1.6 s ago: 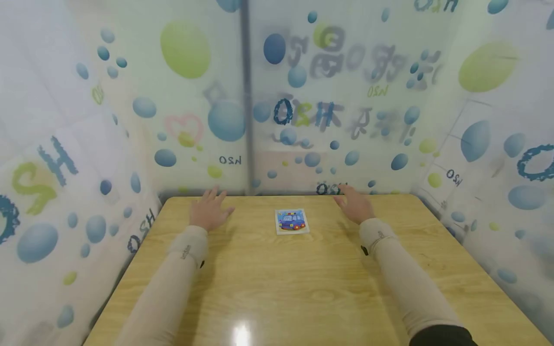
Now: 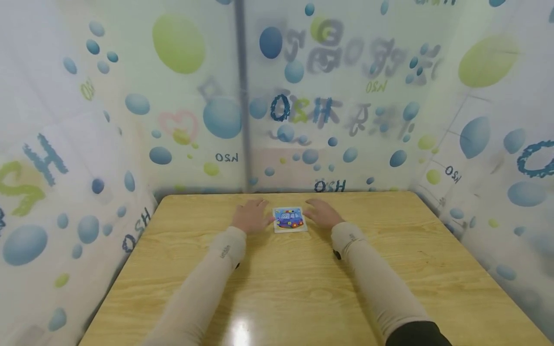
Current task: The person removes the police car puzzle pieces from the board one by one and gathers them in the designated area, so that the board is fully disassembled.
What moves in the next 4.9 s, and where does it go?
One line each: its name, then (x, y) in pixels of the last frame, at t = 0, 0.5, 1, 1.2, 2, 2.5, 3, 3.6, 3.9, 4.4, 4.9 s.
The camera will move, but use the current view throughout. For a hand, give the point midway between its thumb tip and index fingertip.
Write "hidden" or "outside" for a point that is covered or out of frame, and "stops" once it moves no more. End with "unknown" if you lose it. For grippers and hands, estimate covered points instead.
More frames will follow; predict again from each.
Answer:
light blue corner puzzle piece: (296, 212) (296, 212) (296, 212) (296, 212) (296, 212) (296, 212) (296, 212) (295, 211) (296, 209) (301, 209) (314, 208)
left hand: (266, 209) (275, 216) (275, 221) stops
right hand: (301, 207) (293, 213) (293, 215) (293, 215) (293, 214) (293, 214) (293, 213) (292, 210) (292, 210) (298, 209) (312, 208)

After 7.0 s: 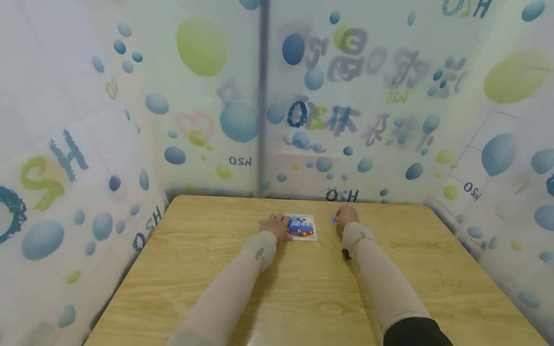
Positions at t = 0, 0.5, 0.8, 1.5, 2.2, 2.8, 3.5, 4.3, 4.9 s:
right hand: (333, 217) (322, 211) (313, 212) (301, 216) stops

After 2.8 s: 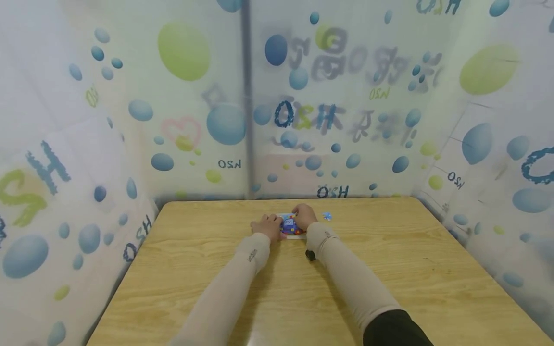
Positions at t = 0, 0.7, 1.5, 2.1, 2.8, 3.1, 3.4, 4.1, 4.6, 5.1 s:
puzzle piece with police siren: (292, 217) (292, 217) (292, 217) (292, 215) (302, 212) (309, 211) (319, 211) (334, 211) (343, 211) (349, 212)
right hand: (289, 216) (289, 215) (290, 214) (290, 214) (301, 211) (308, 209) (317, 210) (332, 211) (342, 210) (347, 211)

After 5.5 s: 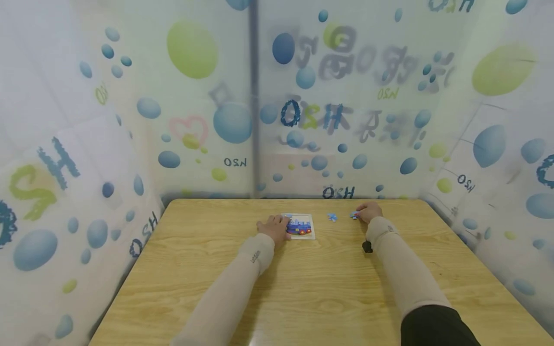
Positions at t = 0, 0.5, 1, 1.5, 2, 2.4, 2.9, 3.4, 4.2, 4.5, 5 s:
light blue corner puzzle piece: (288, 218) (288, 218) (288, 218) (288, 218) (288, 218) (288, 218) (288, 218) (288, 213) (299, 213) (306, 213) (322, 211)
right hand: (353, 213) (352, 212) (352, 215) (339, 204) (301, 210) (290, 216) (288, 216) (284, 214) (297, 213) (304, 211) (319, 210)

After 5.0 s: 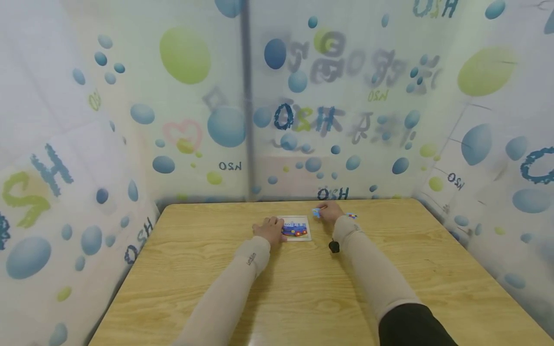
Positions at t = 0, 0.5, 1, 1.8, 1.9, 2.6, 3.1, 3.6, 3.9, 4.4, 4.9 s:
light blue corner puzzle piece: (317, 212) (329, 210) (343, 208) (362, 207) (365, 208) (367, 213) stops
right hand: (315, 211) (327, 208) (340, 206) (360, 206) (363, 206) (365, 211) (365, 212) (367, 213) (362, 207) (327, 207) (300, 230)

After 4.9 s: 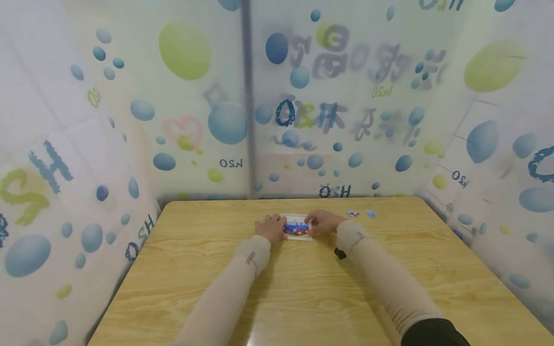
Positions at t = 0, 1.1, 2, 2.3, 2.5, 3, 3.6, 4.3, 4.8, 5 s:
blue puzzle piece with car section: (305, 226) (305, 226) (304, 225) (304, 225) (305, 224) (303, 224) (306, 222) (318, 216) (327, 214) (334, 213)
right hand: (301, 228) (301, 228) (301, 222) (301, 222) (301, 221) (301, 222) (303, 219) (317, 213) (326, 210) (333, 211)

